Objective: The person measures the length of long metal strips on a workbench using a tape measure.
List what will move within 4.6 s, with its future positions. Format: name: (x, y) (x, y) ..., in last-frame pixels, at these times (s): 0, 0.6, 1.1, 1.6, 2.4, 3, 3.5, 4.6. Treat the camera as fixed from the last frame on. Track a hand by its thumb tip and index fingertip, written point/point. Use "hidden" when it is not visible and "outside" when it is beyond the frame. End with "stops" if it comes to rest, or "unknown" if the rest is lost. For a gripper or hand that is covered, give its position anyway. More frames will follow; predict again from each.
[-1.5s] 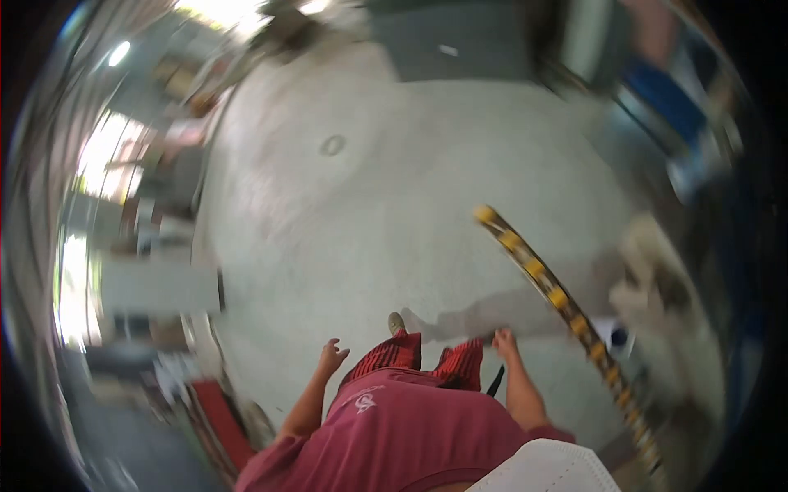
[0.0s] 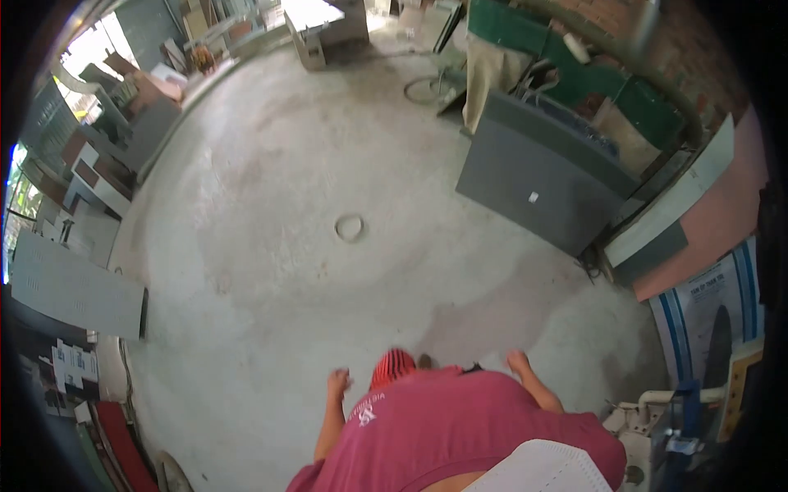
left hand: (348, 372)/(347, 371) (334, 225)/(334, 232) (363, 110)/(360, 117) (358, 104)/(358, 108) (361, 43)/(360, 47) (362, 31)/(361, 35) (358, 18)/(358, 21) (364, 11)/(365, 13)
right hand: (507, 355)/(508, 358) (461, 204)/(462, 209) (442, 124)/(443, 129) (426, 67)/(427, 71) (418, 41)/(418, 44) (403, 16)/(405, 18) (393, 12)/(394, 14) outside

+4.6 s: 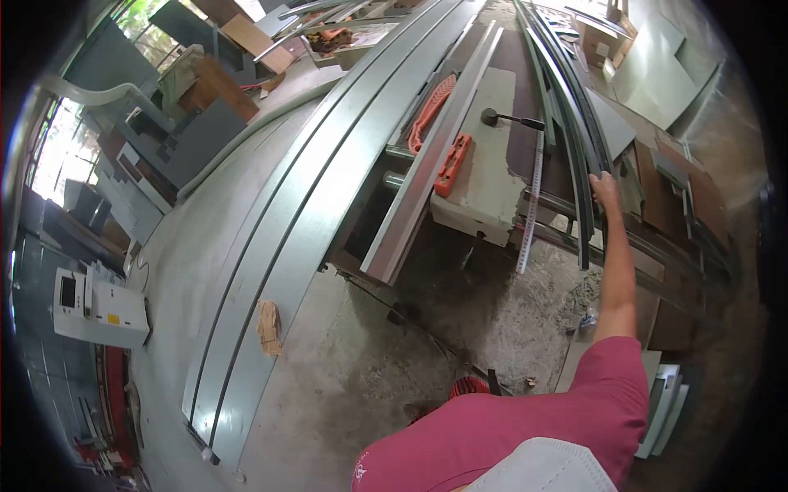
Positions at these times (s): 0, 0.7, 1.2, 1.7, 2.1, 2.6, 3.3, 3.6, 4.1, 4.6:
narrow gray strip: (574, 93) (407, 234) (259, 368) (306, 424) (318, 439) (324, 429) (315, 422) (319, 410) (313, 417) (321, 400)
left hand: (372, 427)/(371, 428) (377, 359)/(375, 332) (287, 464)/(273, 448) outside outside outside/(292, 485) (296, 488)/(282, 476) (297, 483)/(282, 472) (297, 476)/(283, 464) outside
right hand: (591, 175)/(597, 180) (400, 379)/(402, 367) (310, 436)/(318, 401) (306, 434)/(322, 410) (318, 428)/(318, 419) (326, 415)/(326, 408) (321, 406)/(321, 401) (332, 397)/(340, 383) (306, 460)/(300, 443) (314, 438)/(313, 421)

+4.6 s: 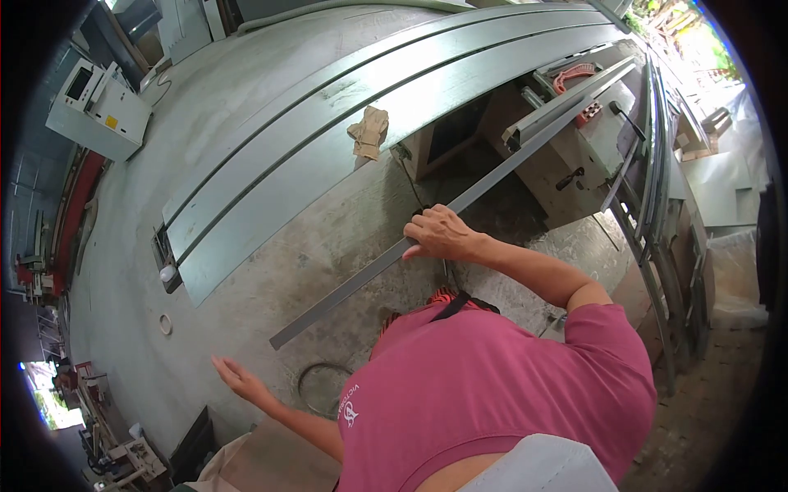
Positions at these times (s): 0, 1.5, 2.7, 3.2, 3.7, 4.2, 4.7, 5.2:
narrow gray strip: (453, 208) (549, 134) (569, 109) (589, 102) (589, 103) (582, 105) (592, 98) (596, 97)
left hand: (230, 355)/(216, 350) (413, 220)/(400, 218) (470, 174)/(461, 178) (507, 150)/(480, 157) (525, 138)/(491, 145) (538, 128)/(505, 133) (546, 139)/(518, 142) (572, 137)/(557, 137)
right hand: (407, 257)/(417, 235) (522, 167)/(523, 149) (550, 140)/(549, 126) (559, 117)/(565, 114) (570, 110)/(572, 107) (575, 112)/(574, 105) (566, 127)/(562, 115) (577, 121)/(574, 108)

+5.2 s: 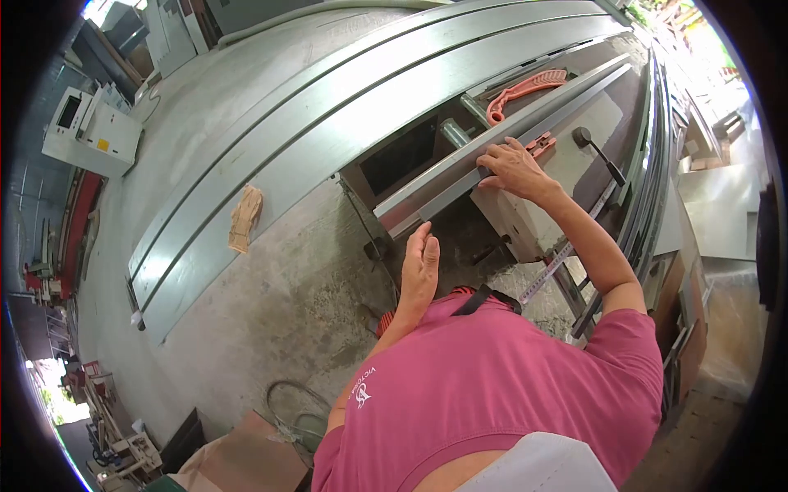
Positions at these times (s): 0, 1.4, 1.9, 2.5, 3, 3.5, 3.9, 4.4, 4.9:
narrow gray strip: (523, 140) (568, 120) (580, 112) (588, 111) (587, 106) (600, 97) (607, 97) (658, 117) (661, 153)
left hand: (430, 240)/(429, 225) (372, 277)/(375, 270) (368, 272)/(374, 266) (376, 266)/(379, 259) (371, 276)/(373, 268) (362, 292)/(362, 284) (369, 285)/(370, 278) (386, 267)/(385, 261) (404, 259)/(402, 254)
right hand: (484, 183)/(482, 163) (477, 190)/(477, 170) (493, 179)/(499, 158) (500, 171)/(503, 153) (514, 150)/(505, 149) (547, 129)/(530, 129) (557, 130)/(547, 121) (645, 153)/(641, 139) (623, 218)/(618, 212)

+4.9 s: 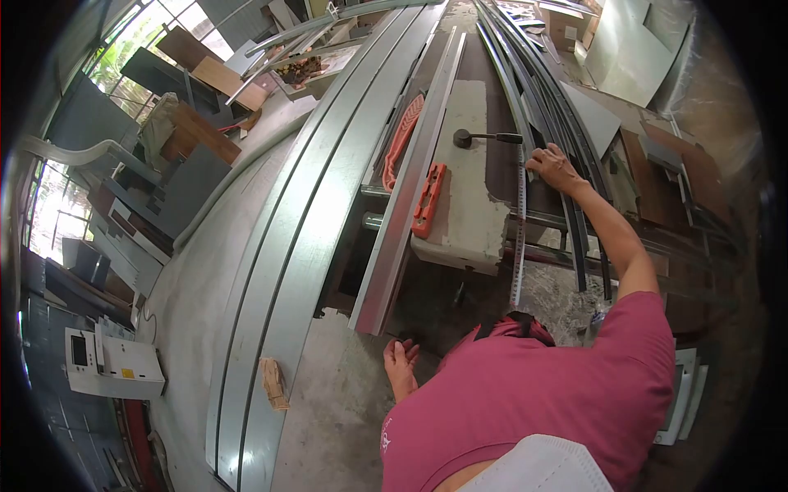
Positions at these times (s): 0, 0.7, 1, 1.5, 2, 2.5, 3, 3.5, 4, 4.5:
wide gray strip with green edge: hidden hidden (534, 101) (511, 87) (510, 76) (453, 150) (426, 181) (419, 280) (303, 475) outside
left hand: (396, 344)/(396, 340) (400, 343)/(399, 341) (400, 341)/(400, 338) (394, 354)/(394, 351) (391, 360)/(400, 357) (393, 265)/(432, 252) (390, 289)/(423, 275) (331, 406)/(338, 386) outside outside
right hand: (539, 166)/(532, 165) (555, 168)/(551, 156) (552, 161)/(554, 151) (524, 149)/(537, 141) (537, 131)/(538, 136) (453, 236)/(439, 248) (509, 145)/(490, 160) (474, 146)/(464, 146) (368, 317)/(333, 308) (319, 482)/(314, 474)

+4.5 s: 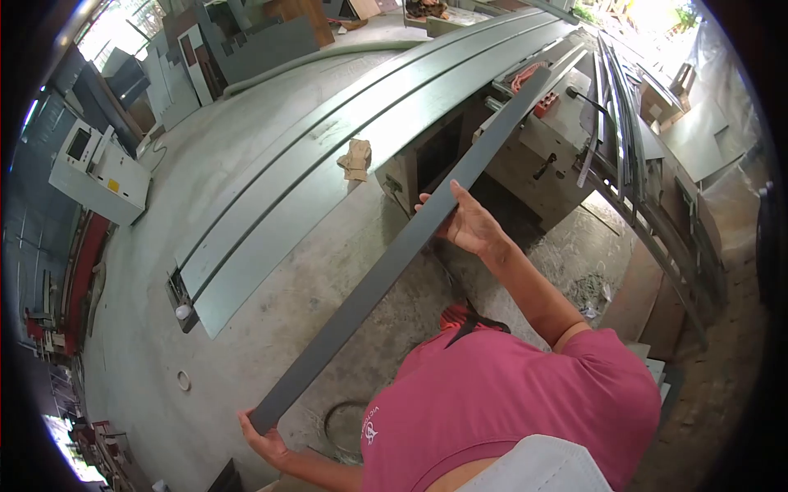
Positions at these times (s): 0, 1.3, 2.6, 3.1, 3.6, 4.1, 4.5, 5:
wide gray strip with green edge: (425, 224) (420, 243) (420, 225) (435, 209) (445, 194) (464, 152) (486, 125) (495, 113)
left hand: (237, 416)/(251, 410) (253, 430)/(258, 418) (255, 426)/(262, 414) (270, 409)/(274, 399) (285, 382)/(290, 375) (309, 325)/(312, 322) (340, 292)/(341, 289) (373, 255)/(372, 251)
right hand: (459, 180)/(437, 189) (457, 215)/(428, 224) (416, 253)/(415, 238) (432, 235)/(429, 221) (436, 220)/(435, 209) (466, 175)/(463, 164) (487, 152)/(484, 142) (505, 130)/(504, 122)

